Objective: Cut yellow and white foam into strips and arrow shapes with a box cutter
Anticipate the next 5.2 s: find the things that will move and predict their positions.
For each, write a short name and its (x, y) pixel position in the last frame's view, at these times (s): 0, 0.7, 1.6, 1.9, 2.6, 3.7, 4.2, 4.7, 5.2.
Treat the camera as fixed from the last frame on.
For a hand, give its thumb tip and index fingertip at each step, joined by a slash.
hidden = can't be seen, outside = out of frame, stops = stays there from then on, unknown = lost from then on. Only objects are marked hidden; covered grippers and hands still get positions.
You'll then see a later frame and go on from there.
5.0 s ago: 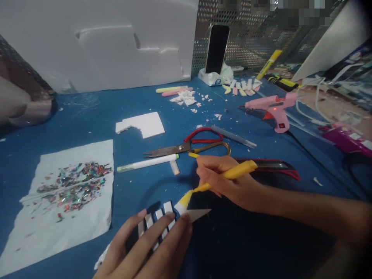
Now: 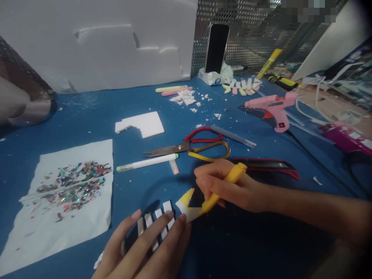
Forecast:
yellow marker: (223, 188) (218, 188) (214, 186) (213, 187) (217, 184) (225, 189) (222, 197) (226, 207) (225, 205)
V-shaped white and yellow foam piece: (188, 208) (188, 208) (188, 209) (189, 209) (193, 214) hidden (183, 198) stops
right hand: (196, 181)/(213, 198) (194, 185)/(208, 196) (195, 182)/(208, 196) (194, 185)/(207, 197) (195, 177)/(206, 196) (199, 185)/(211, 197) (196, 197)/(214, 199) (198, 202)/(214, 206) (198, 198)/(216, 203)

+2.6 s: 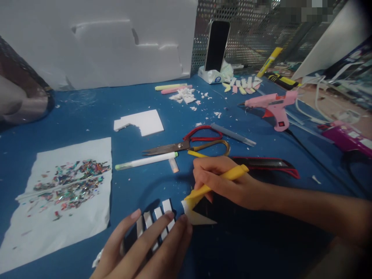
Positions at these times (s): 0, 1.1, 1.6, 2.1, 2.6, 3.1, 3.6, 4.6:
yellow marker: (217, 182) (224, 187) (221, 196) (225, 206) (224, 203) (225, 199) (225, 203) (225, 203)
V-shaped white and yellow foam piece: (192, 212) hidden (182, 197) stops
right hand: (195, 176)/(205, 194) (199, 183)/(210, 196) (195, 195)/(213, 198) (197, 201)/(214, 204) (197, 196)/(215, 201) (198, 195)/(215, 200) (198, 195)/(215, 203) (198, 196)/(217, 201)

